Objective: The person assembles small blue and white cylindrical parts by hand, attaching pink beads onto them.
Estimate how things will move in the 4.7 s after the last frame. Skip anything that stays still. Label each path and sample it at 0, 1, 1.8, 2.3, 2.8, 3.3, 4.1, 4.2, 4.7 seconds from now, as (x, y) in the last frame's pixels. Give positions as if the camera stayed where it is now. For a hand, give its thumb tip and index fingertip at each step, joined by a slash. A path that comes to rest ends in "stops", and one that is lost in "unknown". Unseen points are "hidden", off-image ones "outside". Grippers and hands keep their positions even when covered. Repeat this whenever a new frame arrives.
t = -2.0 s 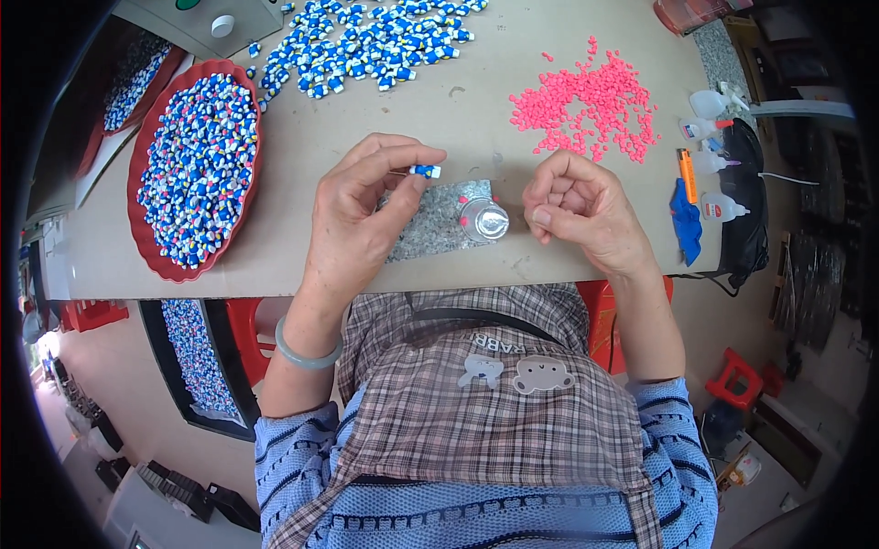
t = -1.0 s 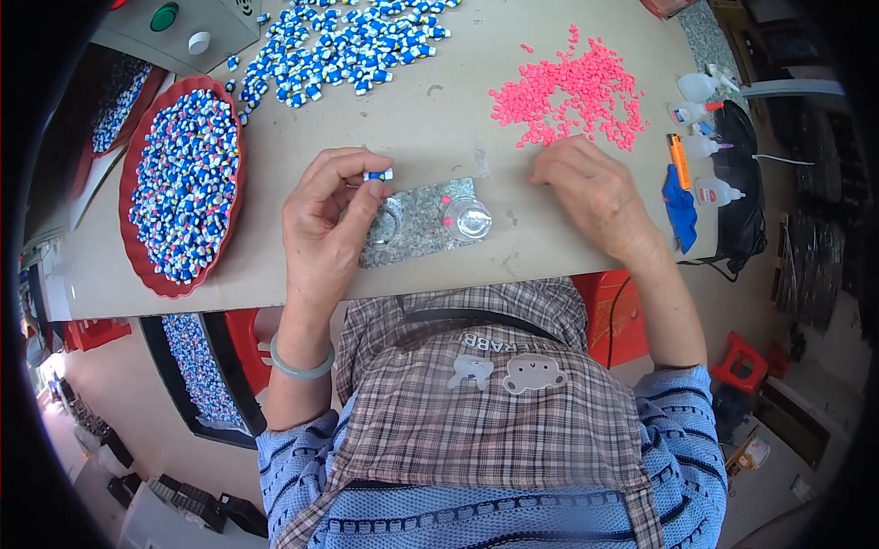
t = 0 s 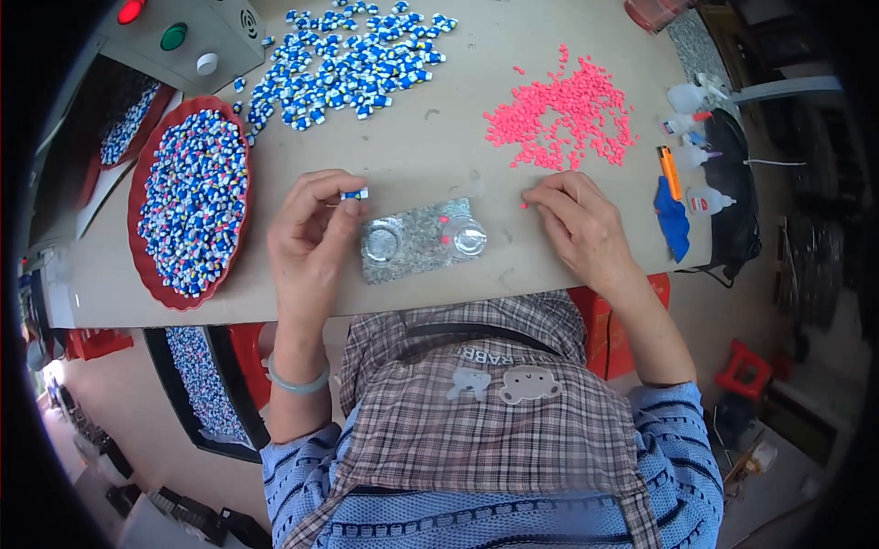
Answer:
blue and white cylindrical part: (354, 195) hidden (499, 198) (465, 188) (424, 203) (427, 209) (474, 232) stops
small pink bead: (523, 205) (536, 207) (531, 213) (528, 218) (505, 244) (501, 243) (486, 232) stops
left hand: (359, 201)/(364, 184) (504, 204)/(520, 189) (509, 202)/(516, 193) (469, 199)/(473, 178) (423, 213)/(430, 189) (424, 219)/(429, 196) (469, 242)/(471, 222) (469, 243)/(473, 226) (463, 242)/(466, 230)
right hand: (549, 210)/(539, 196) (542, 210)/(539, 203) (530, 199)/(522, 195) (530, 222)/(526, 224) (509, 250)/(512, 248) (507, 250)/(509, 245) (492, 239)/(494, 234) (490, 236)/(493, 234) (492, 233)/(494, 224)

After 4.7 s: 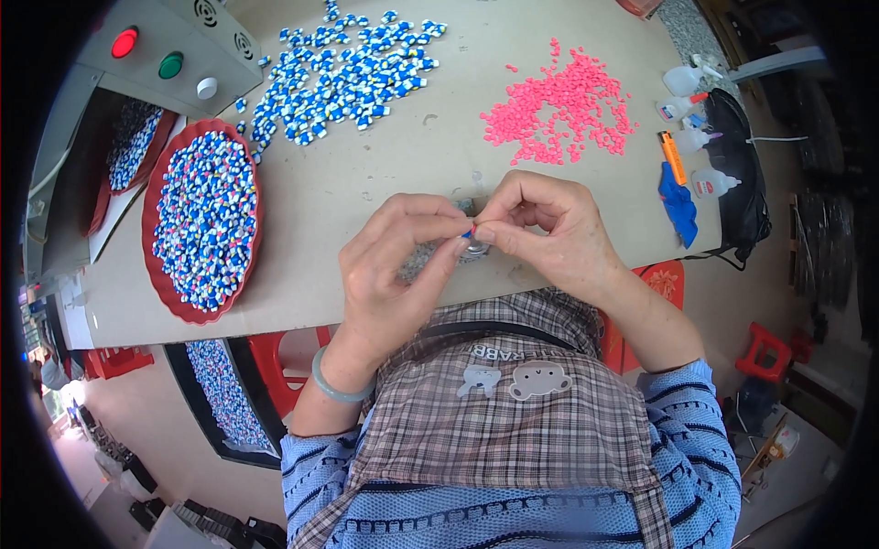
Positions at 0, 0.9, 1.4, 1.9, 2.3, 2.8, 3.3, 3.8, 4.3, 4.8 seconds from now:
blue and white cylindrical part: hidden hidden hidden hidden (410, 200) (421, 220) (428, 224) (433, 226) (460, 240) (474, 246)
small pink bead: hidden hidden hidden hidden hidden (524, 212) (506, 233) (498, 238) (496, 236) (483, 247)
left hand: (458, 240)/(459, 228) (344, 169)/(344, 146) (396, 127)/(395, 114) (392, 133)/(396, 124) (399, 207)/(408, 186) (407, 225)/(418, 203) (430, 238)/(429, 208) (431, 242)/(430, 211) (455, 253)/(457, 228) (471, 252)/(473, 236)
right hand: (487, 229)/(488, 219) (571, 166)/(576, 160) (544, 180)/(542, 180) (540, 172)/(542, 167) (532, 190)/(532, 182) (529, 208)/(523, 197) (511, 230)/(525, 207) (502, 236)/(520, 213) (504, 237)/(530, 206) (493, 243)/(521, 217)

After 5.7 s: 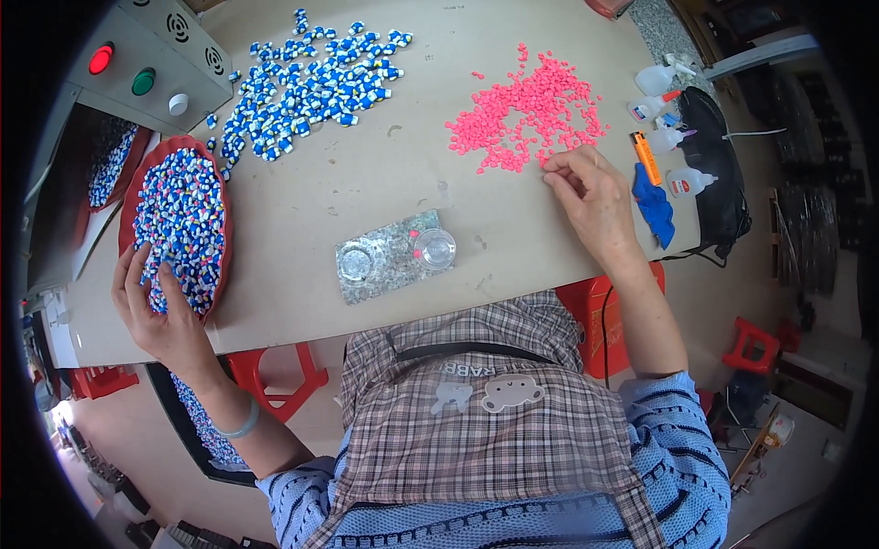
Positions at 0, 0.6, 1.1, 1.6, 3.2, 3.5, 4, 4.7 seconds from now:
blue and white cylindrical part: hidden hidden hidden (429, 209) (376, 221) (387, 227) (427, 243) (438, 243)
small pink bead: (543, 165) (518, 194) (491, 228) (494, 212) (465, 244) (464, 245) (462, 241) (449, 243)
left hand: (157, 264)/(147, 248) (328, 152)/(332, 133) (348, 128)/(355, 118) (435, 213)/(444, 198) (369, 235)/(375, 207) (382, 240)/(384, 215) (424, 255)/(421, 233) (438, 255)/(428, 239)
right hand: (552, 175)/(556, 167) (549, 166)/(557, 167) (497, 223)/(495, 229) (496, 210)/(488, 215) (468, 245)/(472, 245) (466, 245)/(471, 246) (465, 240)/(466, 241) (451, 241)/(457, 242)

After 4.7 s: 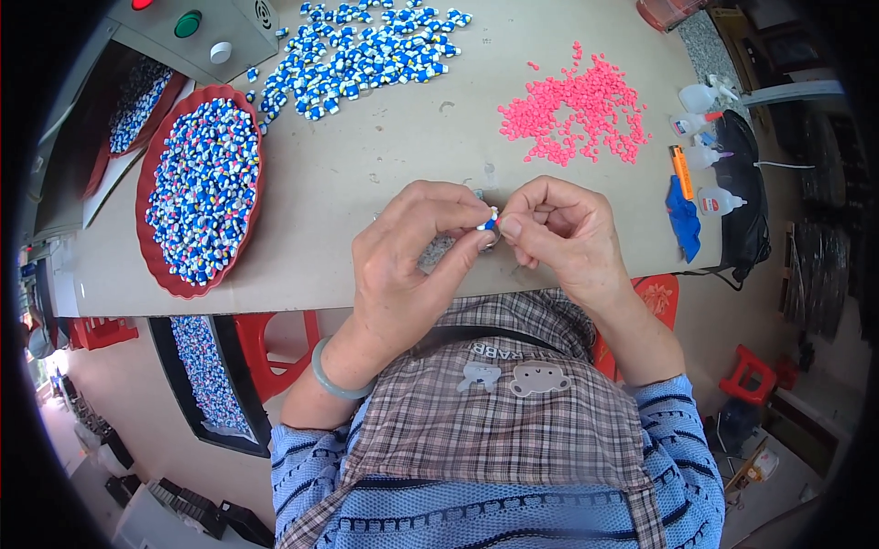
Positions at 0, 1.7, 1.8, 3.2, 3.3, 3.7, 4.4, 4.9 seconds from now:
blue and white cylindrical part: hidden hidden hidden (387, 122) (433, 152) (446, 180) (471, 234) (473, 240)
left hand: (484, 235)/(479, 216) (332, 149)/(332, 107) (329, 145)/(326, 103) (392, 130)/(395, 114) (439, 163)/(447, 144) (492, 236)/(489, 221) (494, 245)/(473, 234) (504, 257)/(482, 244)
right hand: (500, 221)/(504, 224) (562, 156)/(568, 154) (563, 158)/(568, 156) (562, 141)/(565, 146) (553, 155)/(554, 159) (516, 198)/(517, 208) (514, 203)/(520, 209) (516, 213)/(524, 214)

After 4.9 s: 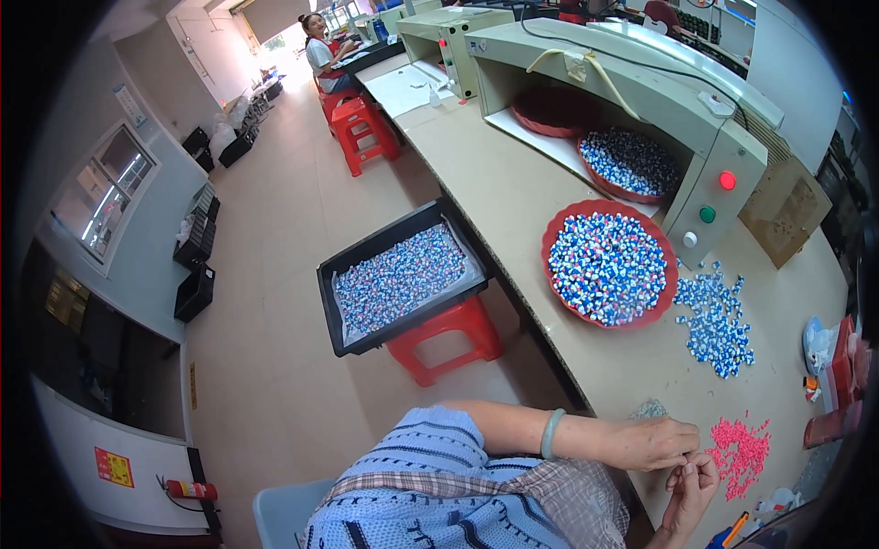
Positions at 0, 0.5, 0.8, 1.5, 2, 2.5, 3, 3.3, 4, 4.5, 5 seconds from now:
blue and white cylindrical part: (684, 449) (682, 451) (679, 444) (670, 413) (667, 412) (664, 407) (659, 359) (656, 346) (617, 315) (592, 357) hidden
small pink bead: hidden hidden hidden (678, 477) (667, 474) hidden hidden hidden (604, 341) stops
left hand: (683, 467)/(681, 455) (682, 465)/(683, 453) (680, 459)/(686, 451) (667, 420)/(684, 414) (663, 420)/(679, 410) (660, 419)/(676, 408) (655, 360)/(668, 347) (650, 346)/(663, 328) (614, 319)/(627, 307) (588, 356)/(603, 355) (593, 356)/(607, 349)
right hand: (689, 461)/(689, 465) (689, 459)/(685, 465) (694, 466)/(690, 472) (689, 470)/(688, 473) (683, 467)/(680, 471) (689, 471)/(688, 474) (714, 478)/(716, 472) (707, 460)/(712, 453) (705, 461)/(710, 452) (646, 366)/(644, 345) (627, 354)/(630, 347)

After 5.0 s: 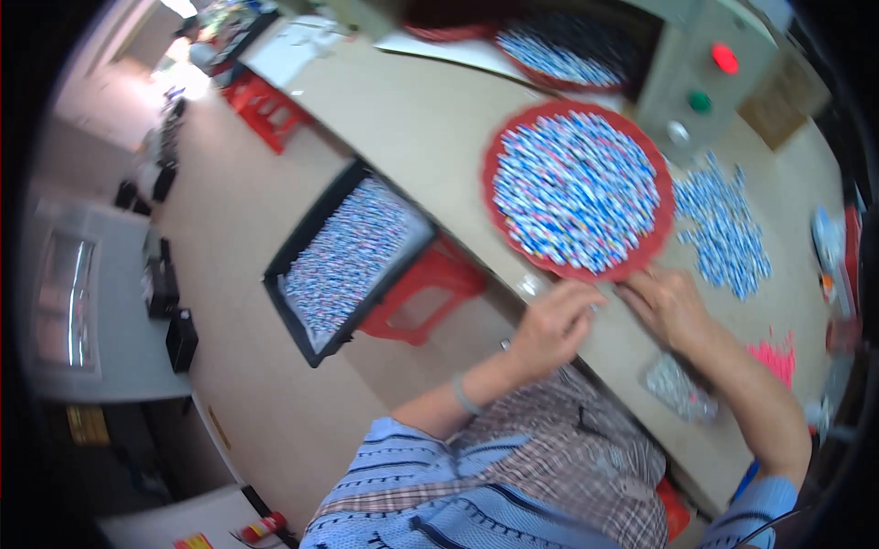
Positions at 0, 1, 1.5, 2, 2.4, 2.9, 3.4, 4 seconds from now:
blue and white cylindrical part: hidden hidden (556, 297) (541, 300) (540, 296) (593, 347) (621, 399) hidden
small pink bead: (592, 280) (592, 280) (592, 280) (581, 303) (594, 320) (615, 347) (637, 382) (659, 421)
left hand: (583, 310)/(599, 299) (590, 315)/(602, 300) (553, 296)/(565, 290) (540, 302)/(554, 297) (546, 303)/(559, 295) (607, 353)/(606, 346) (630, 409)/(631, 404) (656, 424)/(663, 422)
right hand: (624, 293)/(627, 283) (630, 295)/(626, 283) (629, 306)/(643, 299) (595, 310)/(589, 295) (592, 311)/(595, 303) (625, 352)/(634, 347) (647, 420)/(660, 410) (670, 430)/(677, 420)

